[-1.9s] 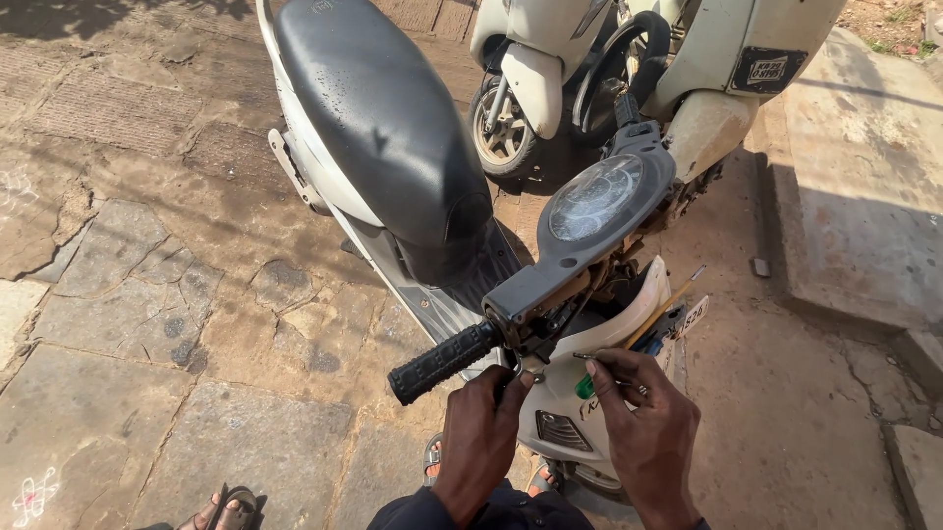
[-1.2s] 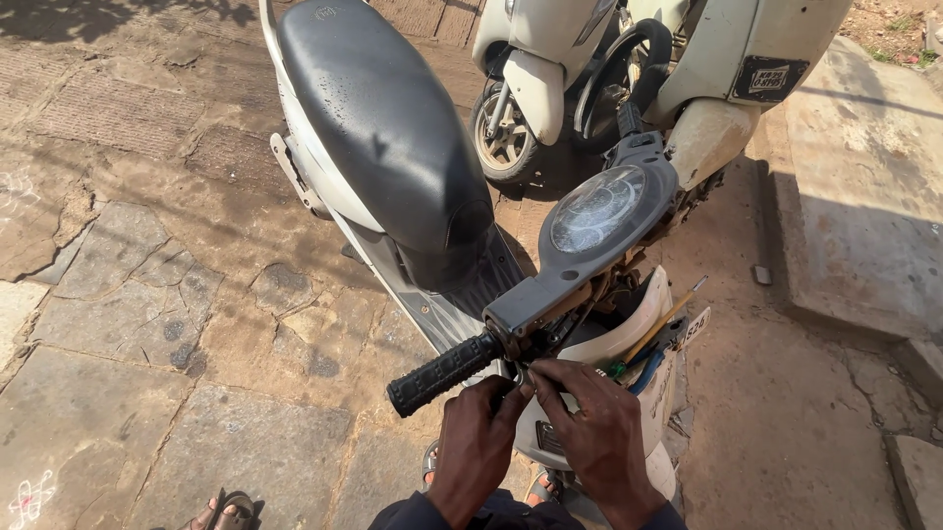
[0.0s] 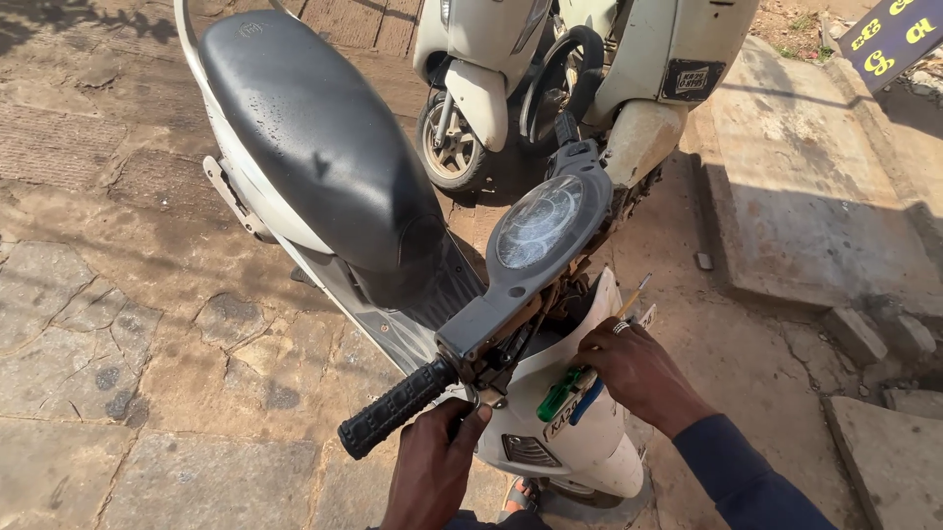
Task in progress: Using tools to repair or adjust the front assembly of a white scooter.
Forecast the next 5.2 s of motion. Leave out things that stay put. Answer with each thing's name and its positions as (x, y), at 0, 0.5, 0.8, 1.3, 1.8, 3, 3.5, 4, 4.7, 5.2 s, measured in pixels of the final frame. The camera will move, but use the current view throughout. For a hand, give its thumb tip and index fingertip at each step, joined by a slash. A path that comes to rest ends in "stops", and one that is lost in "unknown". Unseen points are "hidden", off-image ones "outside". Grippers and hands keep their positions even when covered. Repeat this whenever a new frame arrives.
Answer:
green-handled screwdriver with yellow shaft: (586, 361) (578, 366) (683, 335) (718, 438) (690, 448) (705, 479) outside outside outside (689, 491)
metal brake lever: (491, 402) (486, 404) (485, 406) (491, 403) (487, 405) (479, 438) (479, 451) (475, 449) (488, 434) (474, 451)
left hand: (484, 406)/(476, 435) (483, 407)/(475, 432) (483, 409)/(475, 407) (488, 409)/(487, 409) (488, 408)/(488, 417) (494, 417)/(486, 430) (490, 426)/(487, 429) (484, 428)/(464, 401) (495, 410)/(488, 397) (545, 434)/(552, 409)
right hand: (594, 363)/(578, 356) (588, 368)/(566, 353) (675, 342)/(676, 315) (789, 425)/(709, 438) (695, 415)/(753, 378) (607, 419)/(605, 388) (605, 446)/(621, 428) (589, 461)/(613, 447) (602, 462)/(619, 445) (780, 511)/(817, 388)

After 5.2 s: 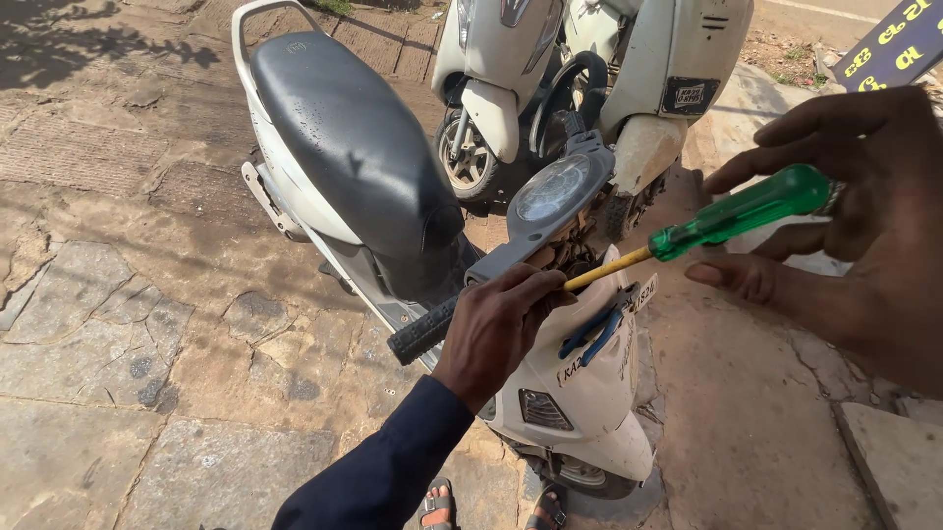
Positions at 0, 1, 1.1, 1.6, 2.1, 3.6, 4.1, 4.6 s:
green-handled screwdriver with yellow shaft: (660, 247) (639, 277) (640, 282) (607, 276) (633, 260) (641, 291) (664, 299) (624, 302)
metal brake lever: (499, 343) (471, 391) stops
left hand: (560, 300)/(565, 280) (499, 314)/(457, 305) (500, 309)/(461, 302) (500, 305)/(454, 307) (497, 307)/(455, 313) (485, 333)/(444, 307) (481, 332)/(443, 313) (475, 333)/(442, 315)
right hand: (724, 270)/(743, 178) (683, 295)/(769, 261) (692, 276)/(712, 235) (658, 274)/(679, 229) (722, 247)/(717, 222) (712, 298)/(774, 266) (701, 310)/(759, 286) (736, 291)/(714, 243)

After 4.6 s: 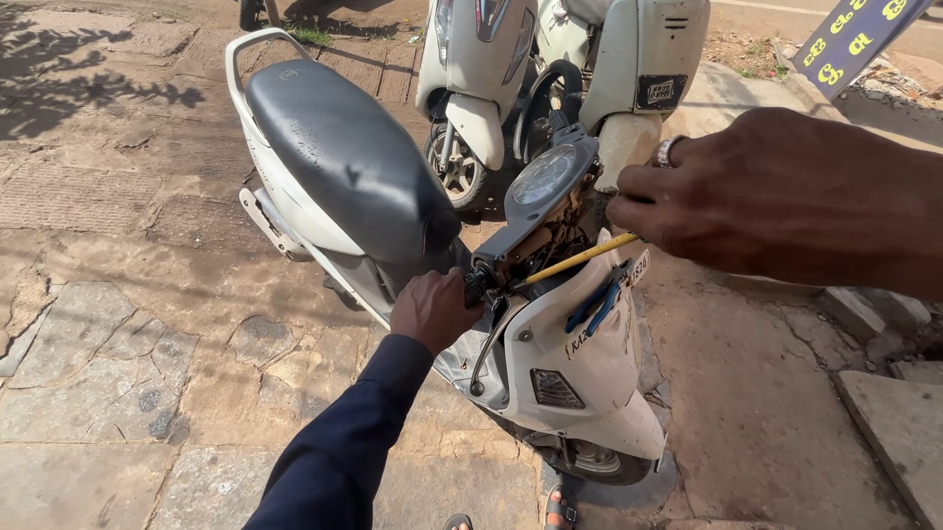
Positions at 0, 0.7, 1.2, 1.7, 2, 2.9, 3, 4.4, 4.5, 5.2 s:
green-handled screwdriver with yellow shaft: (611, 244) (623, 250) (638, 245) (608, 242) (642, 239) (643, 235) (656, 255) (613, 232) (617, 232) (637, 239)
left hand: (483, 307)/(452, 294) (482, 305)/(450, 293) (483, 303)/(451, 294) (523, 266)/(510, 258) (613, 271)/(619, 246) (502, 270)/(453, 288) (502, 266)/(454, 288) (506, 267)/(459, 286) stops
right hand: (701, 220)/(679, 184) (670, 254)/(749, 253) (695, 218)/(710, 199) (681, 208)/(691, 177) (675, 244)/(697, 220) (669, 230)/(730, 228) (678, 270)/(718, 264) (692, 213)/(685, 180) (696, 195)/(704, 177) (681, 233)/(686, 202)

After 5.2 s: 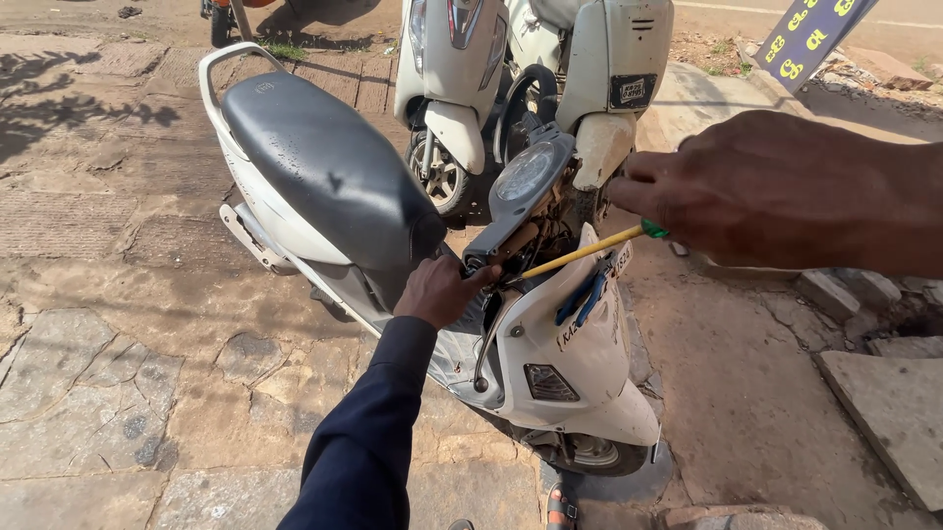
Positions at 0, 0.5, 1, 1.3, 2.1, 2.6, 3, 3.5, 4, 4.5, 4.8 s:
green-handled screwdriver with yellow shaft: (622, 236) (611, 226) (595, 243) (591, 225) (610, 242) (607, 229) (615, 238) (589, 237) (586, 239) (601, 236) (620, 234)
right hand: (664, 227)/(666, 198) (665, 206)/(682, 180) (661, 230)/(708, 207) (653, 209)/(664, 184) (669, 228)/(683, 204) (658, 208)/(664, 186) (667, 235)/(679, 210) (656, 200)/(650, 180) (666, 201)/(672, 184) (677, 206)/(676, 183) (670, 225)/(724, 208)

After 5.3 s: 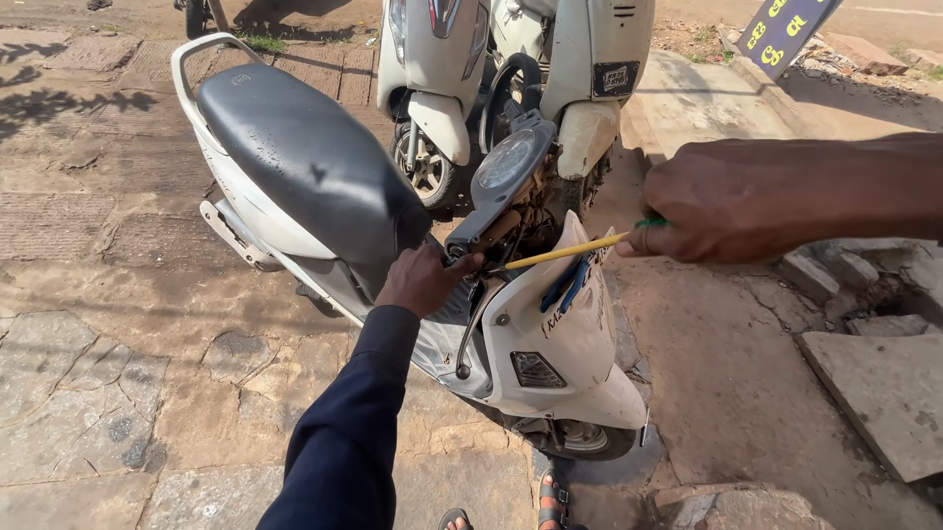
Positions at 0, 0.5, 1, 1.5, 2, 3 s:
green-handled screwdriver with yellow shaft: (607, 241) (619, 214) (589, 226) (578, 223) (594, 224) (604, 202)
left hand: (480, 258)/(438, 278) (481, 255)/(437, 285) (477, 257)/(435, 281) (443, 321)/(460, 316) (472, 302)/(480, 291) (478, 301)/(487, 289)
right hand: (637, 255)/(679, 257) (641, 188)/(702, 205) (648, 214)/(680, 209) (628, 218)/(671, 197) (637, 216)/(694, 198) (635, 179)/(664, 181)

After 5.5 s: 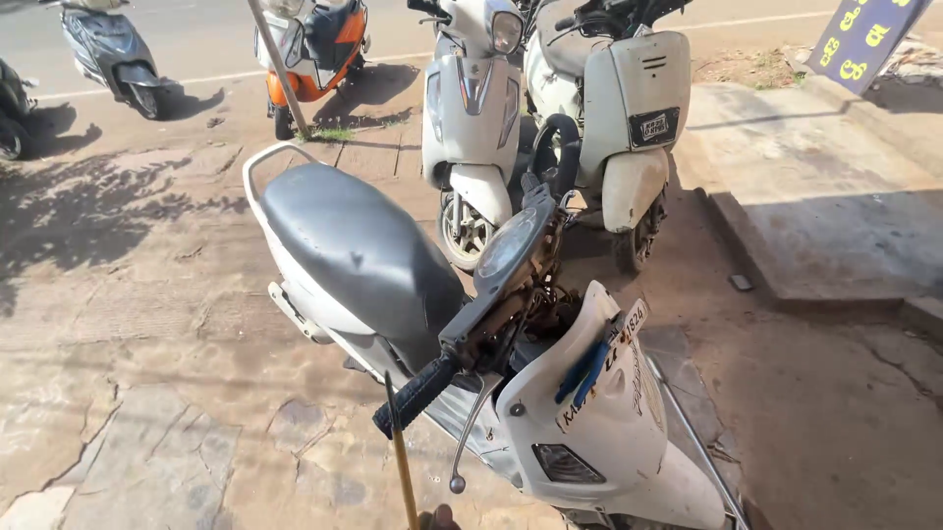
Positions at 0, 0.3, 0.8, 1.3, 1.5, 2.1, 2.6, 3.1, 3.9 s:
green-handled screwdriver with yellow shaft: hidden (345, 369) (336, 362) (350, 365) (351, 369) (354, 375) (348, 374) (400, 367) (419, 182)
metal T-handle socket wrench: (695, 439) (535, 288) (445, 230) (433, 211) (427, 215) (440, 179) (415, 211) (459, 190) (498, 154)
metal brake lever: (470, 424) (399, 333) (386, 327) (397, 328) (399, 333) (399, 329) (396, 315) (430, 326) (406, 335)
right hand: (759, 503)/(755, 463) (601, 304)/(556, 284) (492, 220)/(464, 214) (487, 187)/(478, 177) (493, 172)/(445, 189) (447, 110)/(494, 122) (369, 164)/(470, 205) (473, 85)/(492, 155) (478, 14)/(489, 110)

